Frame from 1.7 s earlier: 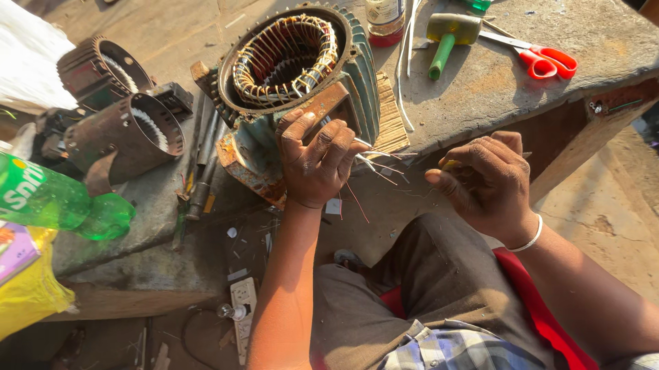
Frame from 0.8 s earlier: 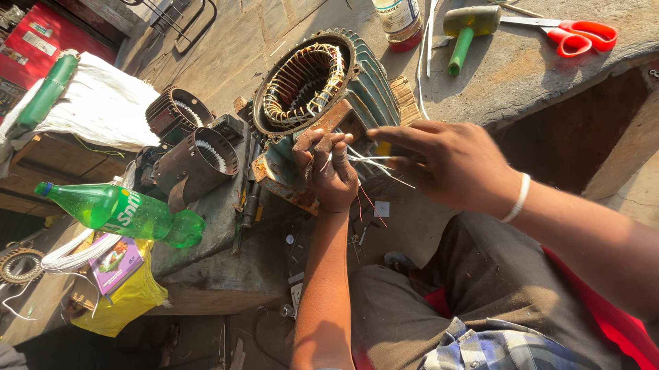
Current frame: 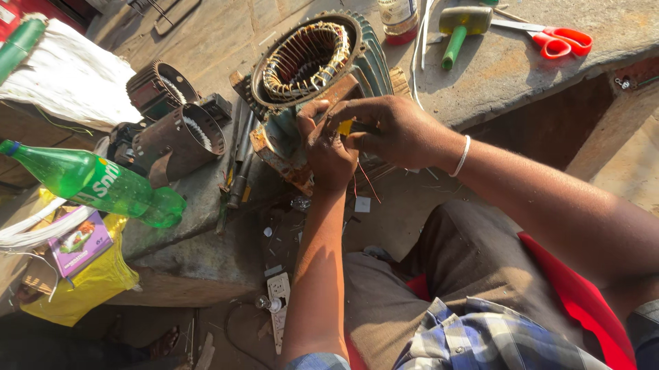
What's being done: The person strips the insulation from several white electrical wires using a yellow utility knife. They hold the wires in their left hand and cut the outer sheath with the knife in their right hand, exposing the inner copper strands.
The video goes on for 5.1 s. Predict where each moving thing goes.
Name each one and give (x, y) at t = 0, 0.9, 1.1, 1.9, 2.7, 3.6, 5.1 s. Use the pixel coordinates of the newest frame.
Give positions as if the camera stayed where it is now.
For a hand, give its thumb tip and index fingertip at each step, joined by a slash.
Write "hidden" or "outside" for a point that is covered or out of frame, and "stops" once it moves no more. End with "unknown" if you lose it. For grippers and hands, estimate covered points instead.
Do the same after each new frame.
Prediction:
yellow utility knife: (353, 127) (338, 127) (382, 121) (485, 108) hidden (483, 189) hidden
bunch of white electrical wires: (345, 142) (354, 180) (356, 139) (374, 142) stops
left hand: (354, 123)/(349, 104) (347, 128)/(344, 120) (345, 121)/(346, 110) (354, 123)/(368, 105) (351, 128)/(366, 111) (358, 131)/(357, 117) (354, 124)/(364, 119)
right hand: (349, 143)/(330, 124) (357, 142)/(331, 127) (378, 141)/(359, 102) (474, 106)/(467, 82) (420, 177)/(435, 164) (456, 191)/(470, 182) (406, 143)/(417, 141)

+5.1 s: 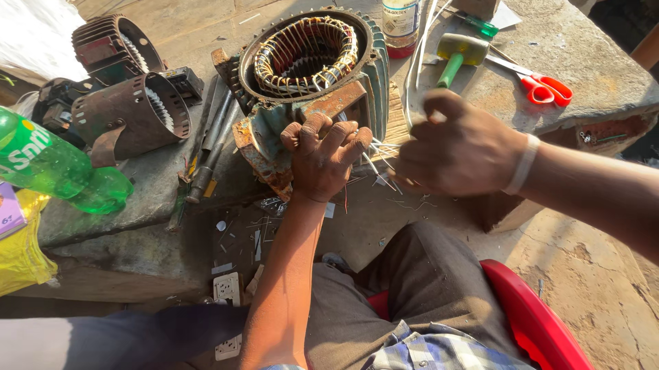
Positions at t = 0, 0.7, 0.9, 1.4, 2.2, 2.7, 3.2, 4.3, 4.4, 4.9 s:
yellow utility knife: hidden (430, 134) (459, 176) (416, 216) (504, 183) hidden hidden (470, 182) (447, 176) (400, 165)
right hand: (408, 167)/(420, 167) (377, 157)/(401, 152) (430, 186)/(444, 177) (407, 172)/(394, 146) (496, 153)/(483, 148) (409, 134)/(400, 130) (414, 148)/(416, 153) (458, 178)/(454, 162) (446, 181)/(438, 158) (389, 177)/(391, 140)

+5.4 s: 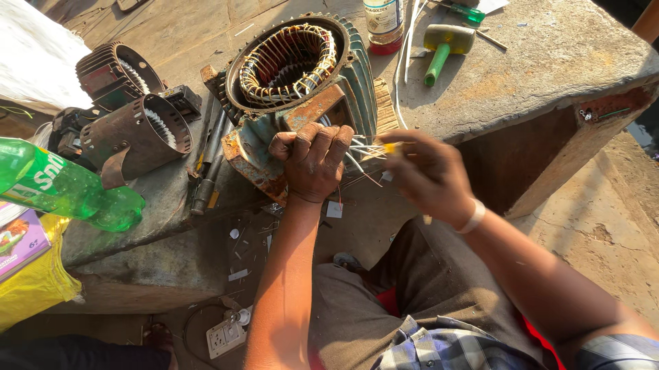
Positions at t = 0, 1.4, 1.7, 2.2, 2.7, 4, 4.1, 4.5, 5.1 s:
yellow utility knife: (402, 154) (405, 203) (421, 202) (395, 146) (420, 155) (417, 209) (405, 202) (493, 180) hidden
right hand: (396, 161)/(388, 138) (389, 144)/(367, 131) (416, 144)/(405, 136) (386, 159)/(376, 130) (408, 145)/(404, 121) (401, 153)/(383, 137) (393, 146)/(374, 137) (504, 133)/(493, 130) (384, 137)/(373, 128)

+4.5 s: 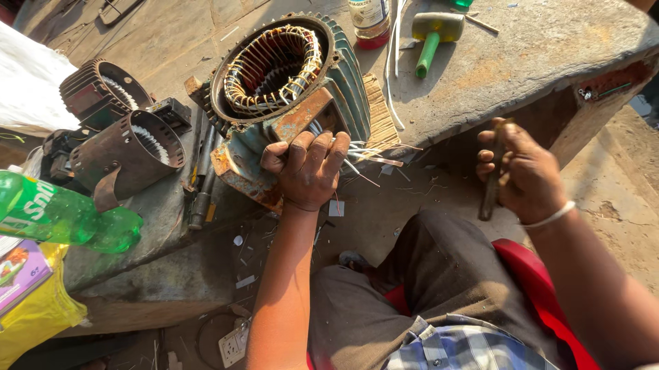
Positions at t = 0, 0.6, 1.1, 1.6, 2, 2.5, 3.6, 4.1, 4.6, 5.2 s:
yellow utility knife: (494, 171) hidden hidden hidden (441, 105) (471, 148) (517, 127) (394, 176) (428, 201) (482, 162)
bunch of white electrical wires: (360, 154) (353, 154) (359, 153) (353, 152) (358, 153) (351, 153) (349, 155) (344, 156) (352, 156) (351, 158)
right hand: (502, 121)/(490, 119) (377, 137)/(365, 129) (442, 136)/(441, 143) (388, 143)/(389, 141) (386, 162)/(402, 134) (452, 152)/(446, 140) (473, 98)/(463, 62) (362, 152)/(347, 136) (411, 152)/(382, 134) (482, 102)/(468, 95)

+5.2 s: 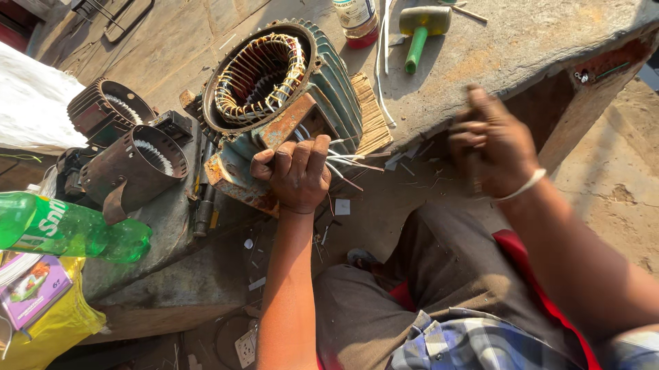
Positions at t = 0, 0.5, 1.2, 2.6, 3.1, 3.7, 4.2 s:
yellow utility knife: (473, 154) (354, 142) (402, 128) (421, 165) (447, 183) (356, 107) (319, 157)
bunch of white electrical wires: (341, 159) (332, 156) (339, 155) (343, 155) (332, 154) (329, 161) (285, 168)
left hand: (313, 149)/(324, 137) (310, 149)/(318, 139) (314, 154)/(324, 141) (316, 148)/(326, 142) (313, 146)/(317, 137) (305, 150)/(305, 138) (312, 154)/(303, 141)
right hand: (467, 94)/(454, 88) (348, 164)/(328, 137) (396, 129)/(390, 121) (390, 179)/(401, 156) (413, 199)/(415, 186) (328, 149)/(294, 124) (325, 156)/(287, 162)

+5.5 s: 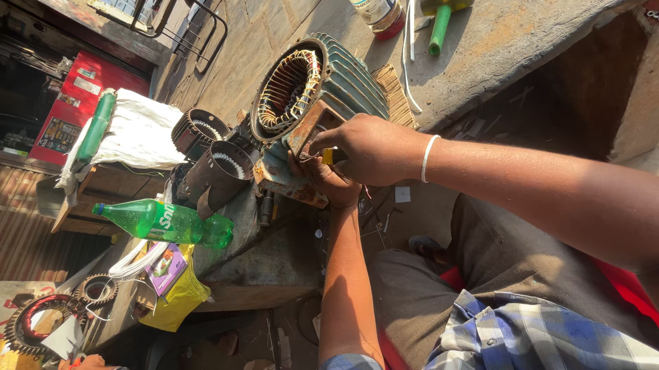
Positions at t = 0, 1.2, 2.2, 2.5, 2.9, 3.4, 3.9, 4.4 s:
yellow utility knife: (334, 156) (407, 153) (433, 184) (450, 148) (472, 140) (503, 129) (537, 117) (506, 165)
bunch of white electrical wires: (311, 158) (359, 147) (366, 148) (366, 149) (360, 151) (354, 160) (355, 148) (342, 149)
left hand: (339, 146)/(316, 131) (337, 135)/(337, 125) (345, 142)/(351, 133) (344, 143)/(351, 135) (342, 145)/(348, 136) (341, 146)/(350, 142) (334, 161)/(339, 153) (341, 176)/(342, 168)
right hand: (335, 169)/(302, 153) (379, 153)/(364, 117) (407, 124)/(396, 113) (434, 129)/(425, 130) (385, 72)/(373, 67) (362, 138)/(360, 135) (512, 131)/(519, 118) (483, 169)/(490, 155)

